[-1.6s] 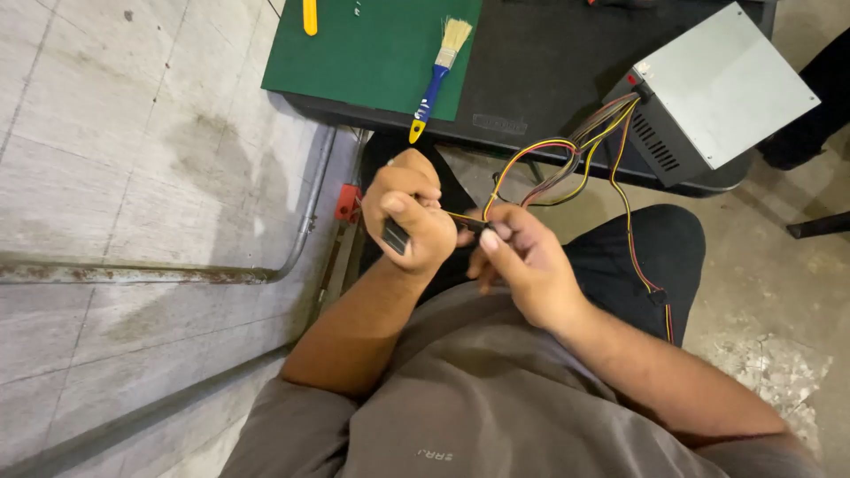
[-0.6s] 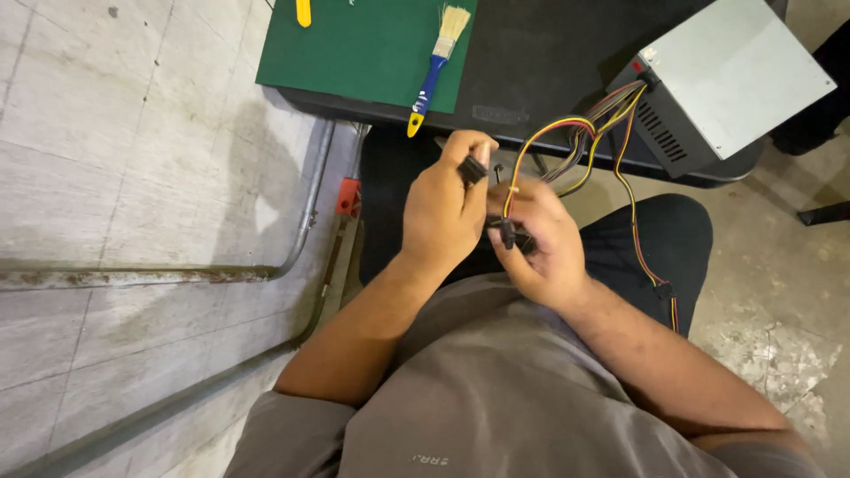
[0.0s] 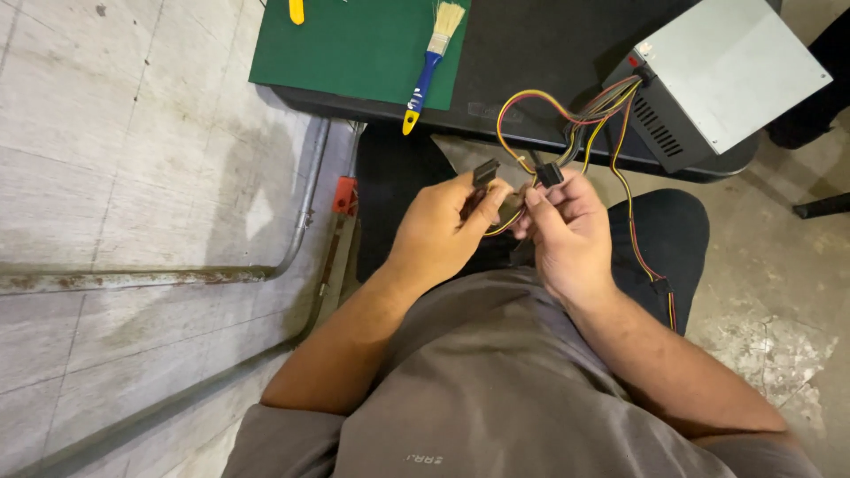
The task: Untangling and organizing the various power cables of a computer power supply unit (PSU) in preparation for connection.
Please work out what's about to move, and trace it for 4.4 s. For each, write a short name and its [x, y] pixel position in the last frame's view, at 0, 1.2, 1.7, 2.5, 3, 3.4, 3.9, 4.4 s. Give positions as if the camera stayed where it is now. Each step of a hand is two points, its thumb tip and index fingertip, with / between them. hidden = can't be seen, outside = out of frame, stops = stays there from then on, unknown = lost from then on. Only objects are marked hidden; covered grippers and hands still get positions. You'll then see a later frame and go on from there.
multicolored PSU cable bundle with black connectors: [531, 179] [516, 195] [518, 194] [530, 194] [519, 189] [520, 192] [522, 185] [525, 186]
left hand: [504, 196]/[500, 204] [397, 143]/[430, 180] [401, 137]/[416, 152] [548, 234]/[534, 205] [519, 201]/[514, 199] [521, 211]/[516, 206] [527, 195]/[520, 193] [521, 201]/[518, 195]
right hand: [533, 189]/[539, 188] [518, 219]/[530, 198] [530, 207]/[541, 189] [540, 206]/[553, 173] [533, 210]/[541, 193] [534, 214]/[540, 199] stops

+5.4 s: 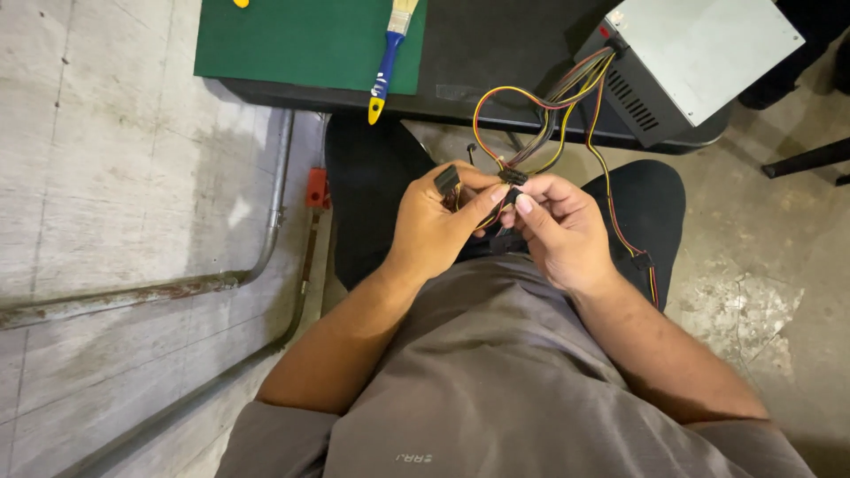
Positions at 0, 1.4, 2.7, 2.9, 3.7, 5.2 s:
multicolored PSU cable bundle with black connectors: [511, 177] [511, 182] [495, 180] [504, 192] [543, 187] [547, 178]
left hand: [506, 191]/[502, 180] [506, 202]/[503, 194] [482, 191]/[488, 189] [488, 206]/[502, 205] [518, 111]/[559, 128] [514, 116]/[545, 128]
right hand: [521, 197]/[516, 192] [521, 200]/[523, 200] [516, 197]/[512, 194] [507, 224]/[513, 173] [560, 244]/[554, 232] [565, 224]/[555, 217]

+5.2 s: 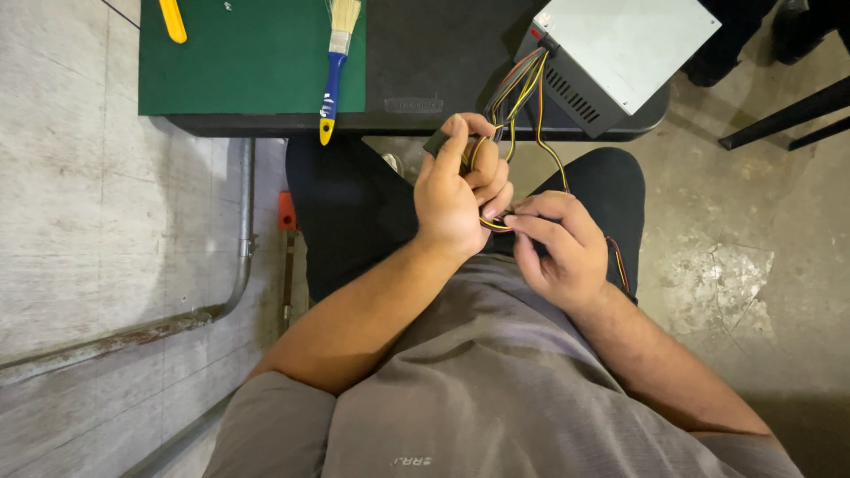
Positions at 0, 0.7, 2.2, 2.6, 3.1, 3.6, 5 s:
multicolored PSU cable bundle with black connectors: [494, 179] [494, 180] [498, 182] [506, 160] [503, 184] [494, 188] [523, 187]
left hand: [454, 121]/[486, 129] [454, 127]/[485, 139] [417, 116]/[435, 128] [400, 88]/[425, 108] [423, 99]/[439, 120] [427, 101]/[443, 118] [517, 180]/[519, 179]
right hand: [519, 223]/[507, 217] [519, 214]/[512, 210] [525, 201]/[535, 200] [513, 191]/[525, 196] [551, 184]/[563, 187] [518, 185]/[514, 166] [528, 229]/[525, 219]

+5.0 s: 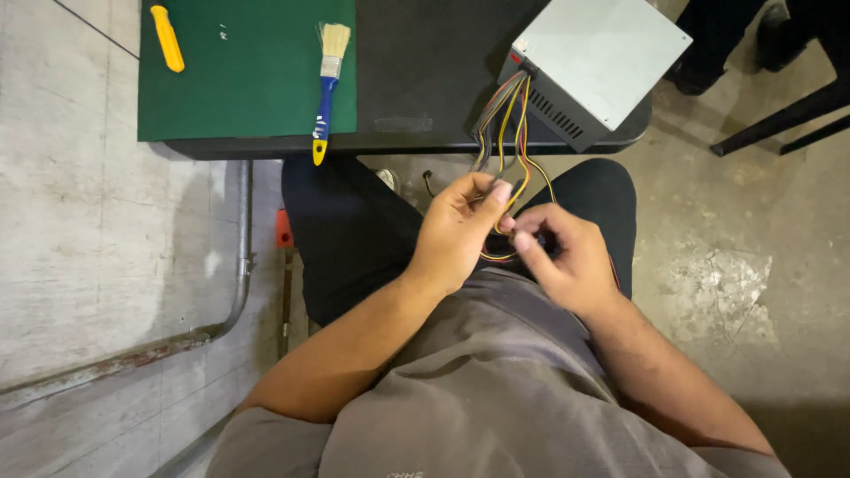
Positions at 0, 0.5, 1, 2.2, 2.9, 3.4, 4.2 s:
multicolored PSU cable bundle with black connectors: [511, 199] [509, 206] [520, 215] [452, 208] [466, 212] [461, 207] [482, 212]
left hand: [506, 192]/[507, 191] [510, 201]/[513, 191] [510, 221]/[522, 208] [414, 218]/[444, 211] [443, 231]/[459, 248] [436, 216]/[435, 257] [455, 234]/[458, 262]
right hand: [518, 240]/[515, 230] [521, 203]/[515, 188] [571, 220]/[575, 214] [463, 182]/[466, 191] [477, 225]/[471, 181] [483, 205]/[469, 195] [499, 217]/[492, 201]

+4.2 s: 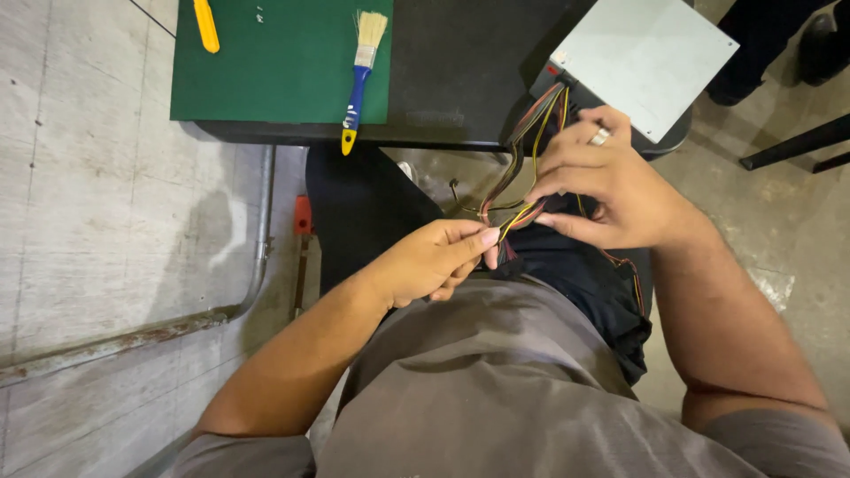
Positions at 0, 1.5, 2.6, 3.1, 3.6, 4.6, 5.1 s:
multicolored PSU cable bundle with black connectors: [519, 215] [552, 231] [561, 237] [586, 234] [592, 234] [572, 247] [535, 225]
left hand: [490, 235]/[490, 264] [535, 265]/[536, 295] [546, 278]/[521, 291] [561, 287]/[542, 308] [588, 287]/[578, 317] [575, 307]/[573, 340] [544, 239]/[548, 253]
right hand: [537, 221]/[531, 205] [583, 212]/[562, 191] [586, 209]/[586, 197] [626, 199]/[644, 197] [623, 173]/[631, 169] [552, 236]/[542, 218] [576, 242]/[571, 231]

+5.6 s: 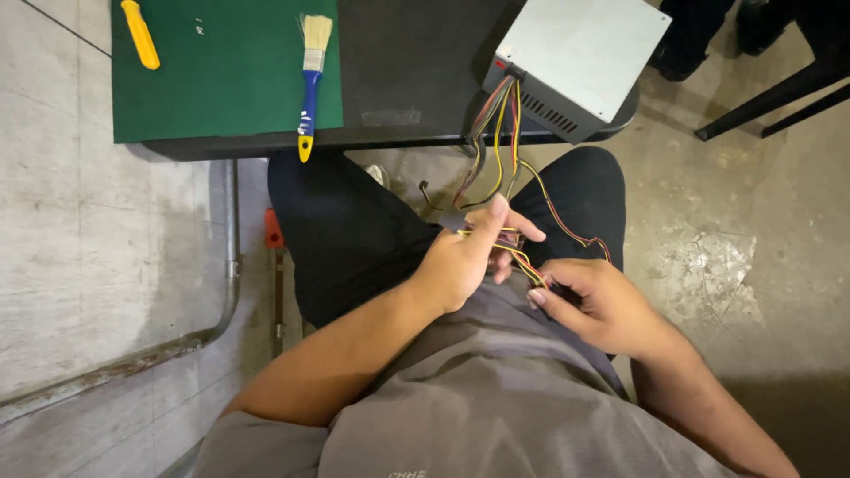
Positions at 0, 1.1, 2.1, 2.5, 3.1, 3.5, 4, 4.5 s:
multicolored PSU cable bundle with black connectors: [507, 236] [534, 223] [523, 227] [517, 231] [520, 225] [499, 231] [507, 199] [460, 196]
left hand: [501, 198]/[537, 229] [521, 191]/[517, 195] [525, 199]/[532, 198] [519, 207]/[530, 194] [520, 195]/[513, 197] [501, 183]/[515, 154] [510, 217]/[510, 194] [442, 226]/[444, 216]
right hand: [538, 295]/[547, 306] [573, 287]/[564, 258] [559, 288]/[552, 249] [549, 293]/[540, 259] [568, 276]/[559, 252] [530, 288]/[542, 278] [537, 239]/[510, 238] [520, 184]/[508, 184]

